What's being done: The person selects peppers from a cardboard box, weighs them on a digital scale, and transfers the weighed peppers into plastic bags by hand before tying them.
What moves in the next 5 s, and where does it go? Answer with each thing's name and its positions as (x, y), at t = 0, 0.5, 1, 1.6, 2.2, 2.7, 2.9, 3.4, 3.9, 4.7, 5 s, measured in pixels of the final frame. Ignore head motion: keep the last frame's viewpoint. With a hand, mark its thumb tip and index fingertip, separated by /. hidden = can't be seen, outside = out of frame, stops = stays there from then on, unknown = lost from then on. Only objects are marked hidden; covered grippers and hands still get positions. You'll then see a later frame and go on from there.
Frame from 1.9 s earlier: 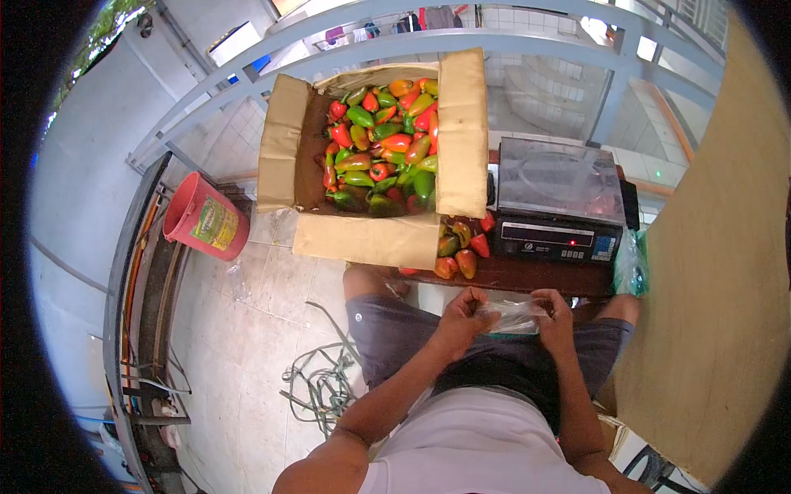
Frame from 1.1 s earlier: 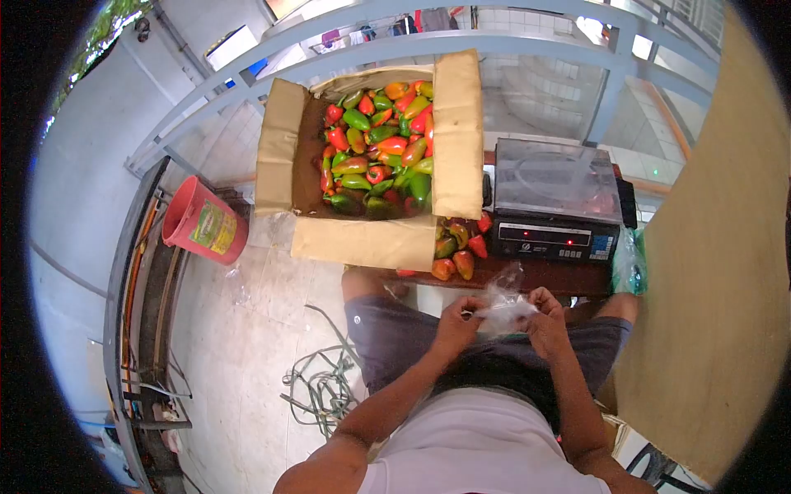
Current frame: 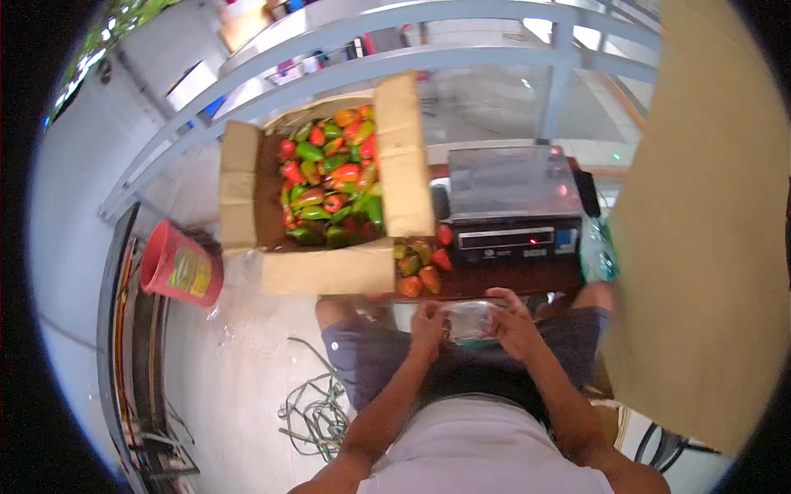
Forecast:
clear plastic bag: (470, 321) (479, 307) (482, 304) (483, 309) (520, 290) (525, 270) (526, 271) (516, 271) (524, 266) (515, 269) (519, 270)
pair of green peppers: (374, 212) (374, 212) (374, 212) (374, 212) (374, 212) (383, 206) (388, 202) (406, 188) (522, 190) (514, 192) (514, 192)
left hand: (447, 313)/(442, 307) (447, 308)/(442, 300) (455, 305)/(454, 296) (469, 305)/(466, 291) (440, 279)/(451, 275) (393, 225)/(363, 200) (379, 221)/(357, 199) (398, 207)/(407, 175) (519, 195)/(511, 181) (332, 238)/(349, 224) (337, 218)/(337, 203)
right hand: (488, 319)/(489, 298) (507, 307)/(514, 280) (510, 302)/(516, 273) (509, 311)/(501, 297) (541, 290)/(537, 279) (540, 274)/(545, 270) (543, 279)/(548, 269) (532, 276)/(532, 267) (541, 277)/(540, 263) (531, 273)/(530, 261) (535, 278)/(535, 263)

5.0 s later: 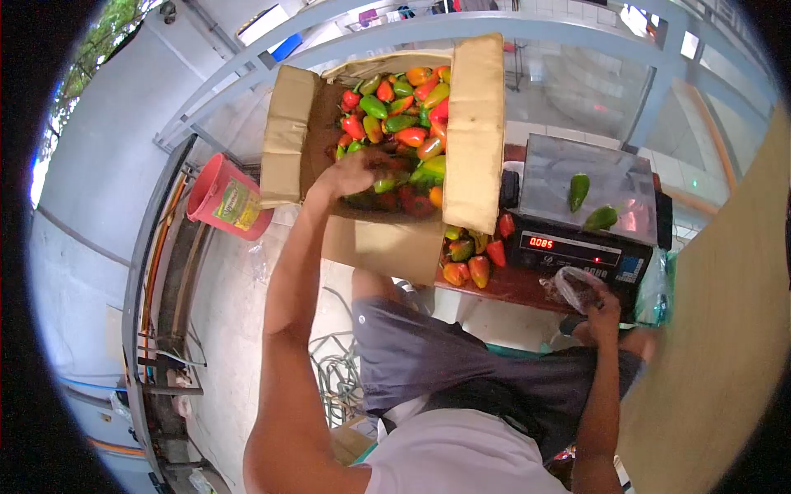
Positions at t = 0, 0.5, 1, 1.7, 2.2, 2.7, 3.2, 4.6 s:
pair of green peppers: (590, 205) (590, 205) (590, 205) (590, 205) (590, 205) (590, 205) (590, 205) (613, 221)
red and green pepper pair: hidden (394, 168) (615, 161) (617, 189) (600, 169) (607, 179) stops
left hand: (390, 187)/(394, 169) (403, 178)/(396, 161) (627, 187)/(626, 166) (628, 172)/(614, 169) (621, 204)/(625, 196) (547, 186)/(562, 171) (430, 152)/(427, 138) (619, 237)/(614, 216)
right hand: (587, 301)/(592, 284) (590, 306)/(593, 285) (581, 305)/(585, 284) (579, 300)/(583, 284) (582, 301)/(583, 283) (580, 309)/(579, 292) (573, 309)/(576, 293) (577, 310)/(588, 282)

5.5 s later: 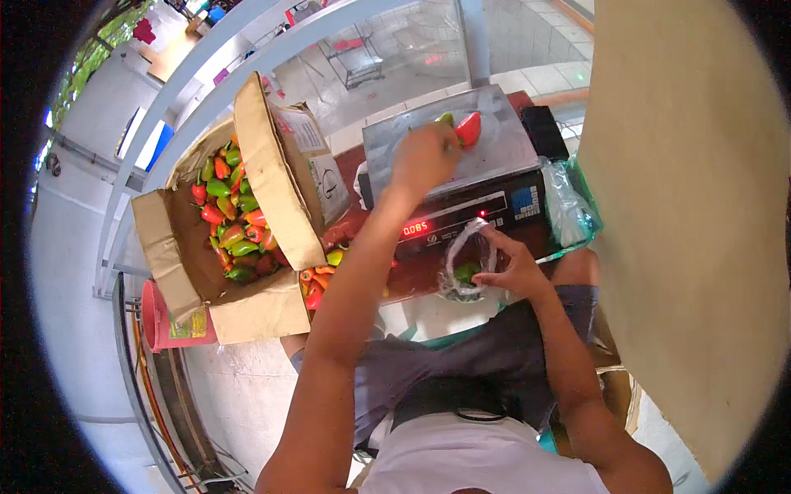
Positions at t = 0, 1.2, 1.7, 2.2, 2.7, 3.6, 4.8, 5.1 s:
clear plastic bag: (467, 262) (461, 256) (429, 264) (424, 281) (448, 245) (436, 298) (383, 298) (377, 275)
red and green pepper pair: (461, 127) (472, 250) (432, 273) (435, 297) hidden hidden (396, 243) (398, 235)
left hand: (459, 154)/(455, 144) (450, 268)/(463, 250) (389, 266)/(393, 262) (425, 274)/(430, 255) (446, 213)/(431, 226) (453, 351)/(453, 355) (441, 346)/(445, 335) (396, 346)/(396, 337)
right hand: (476, 283)/(479, 231) (474, 289)/(469, 227) (483, 258)/(469, 239) (443, 286)/(437, 229) (443, 265)/(443, 247) (459, 304)/(454, 299) (425, 313)/(433, 303) (413, 296)/(418, 291)

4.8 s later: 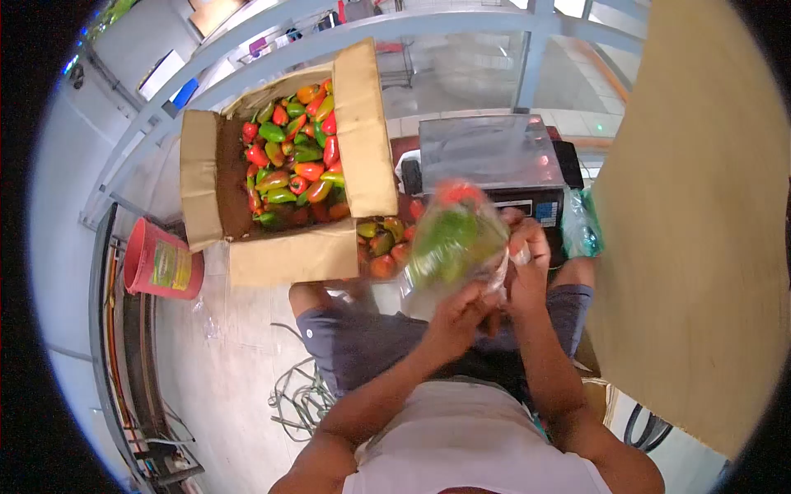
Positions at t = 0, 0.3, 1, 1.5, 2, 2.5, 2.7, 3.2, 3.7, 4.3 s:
clear plastic bag: (455, 245) (458, 222) (452, 282) (445, 258) (442, 317) (463, 338) (481, 353) (574, 434) hidden hidden
left hand: (487, 299)/(491, 291) (462, 285)/(464, 277) (450, 270)/(452, 271) (471, 271)/(465, 254) (440, 320)/(431, 303) (353, 448)/(348, 448) (360, 440)/(356, 438) (345, 427)/(341, 422) (306, 376)/(302, 371) (325, 200)/(308, 186)
right hand: (504, 249)/(505, 248) (482, 245)/(485, 243) (465, 269)/(464, 259) (477, 263)/(474, 258) (450, 319)/(447, 315) (507, 313)/(447, 300) (515, 335)/(466, 324) (584, 422)/(575, 418) (571, 436)/(576, 440) (544, 320)/(550, 327)

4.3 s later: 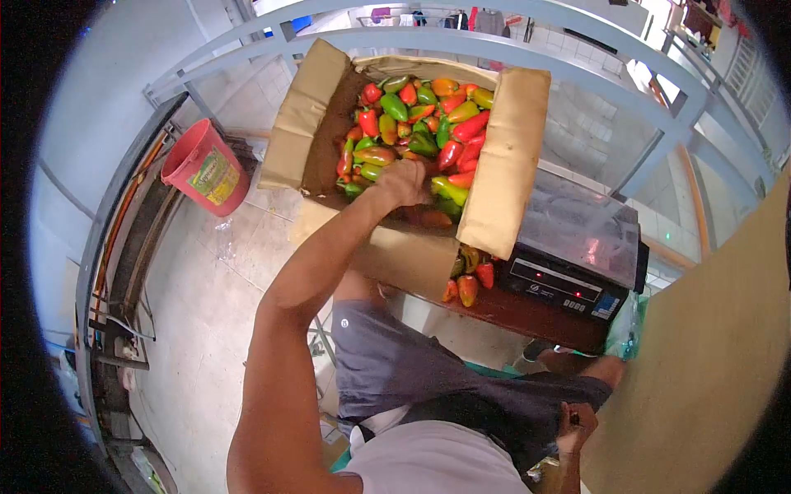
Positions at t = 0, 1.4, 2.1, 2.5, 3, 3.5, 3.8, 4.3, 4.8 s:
orange and olive pepper pair: hidden hidden (586, 259) (571, 214) (572, 214) (564, 220) stops
red pepper: hidden hidden hidden hidden hidden hidden hidden (567, 243) (592, 235)
left hand: (424, 203)/(410, 179) (400, 196)/(407, 173) (593, 290)/(600, 241) (585, 229)/(568, 197) (585, 226)/(566, 197) (430, 176)/(443, 159) (418, 195)/(425, 169) (573, 249)/(586, 236) (589, 253)/(599, 246)
right hand: (568, 402)/(569, 410) (550, 461)/(542, 461) (539, 470)/(535, 468) (538, 481)/(535, 478) (535, 491)/(535, 487) (538, 493)/(540, 490) (570, 412)/(571, 411) (626, 359)/(632, 349) (616, 334)/(618, 335)

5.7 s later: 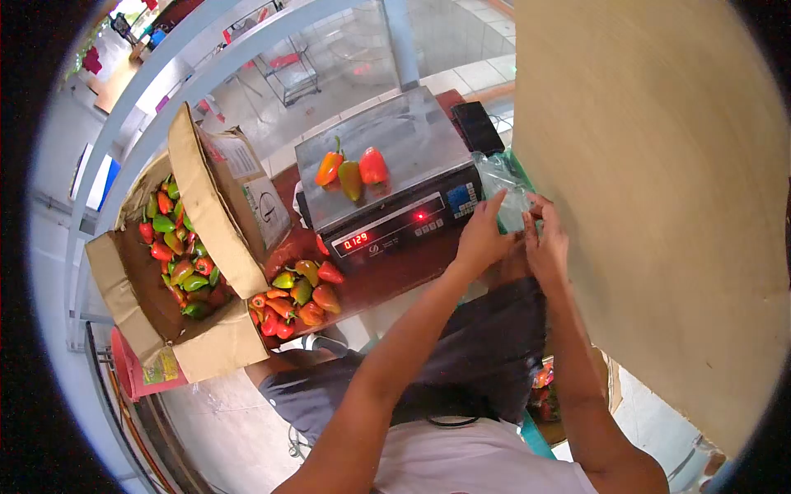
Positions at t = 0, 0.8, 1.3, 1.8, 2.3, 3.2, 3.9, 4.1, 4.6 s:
clear plastic bag: (512, 204) (391, 328) (348, 334) (348, 343) (362, 328) (381, 311) (368, 312) (374, 300) (357, 304)
left hand: (514, 225)/(505, 192) (361, 327)/(375, 320) (339, 332)/(323, 306) (337, 340)/(330, 327) (342, 360)/(339, 339) (360, 338)/(361, 338) (364, 346)/(364, 348) (379, 345)/(372, 346) (372, 359)/(353, 362)
right hand: (525, 216)/(530, 199) (382, 312)/(376, 311) (354, 324)/(349, 312) (349, 332)/(346, 316) (366, 311)/(364, 301) (383, 290)/(388, 280) (382, 279)/(387, 265) (373, 338)/(379, 327) (373, 349)/(377, 349)

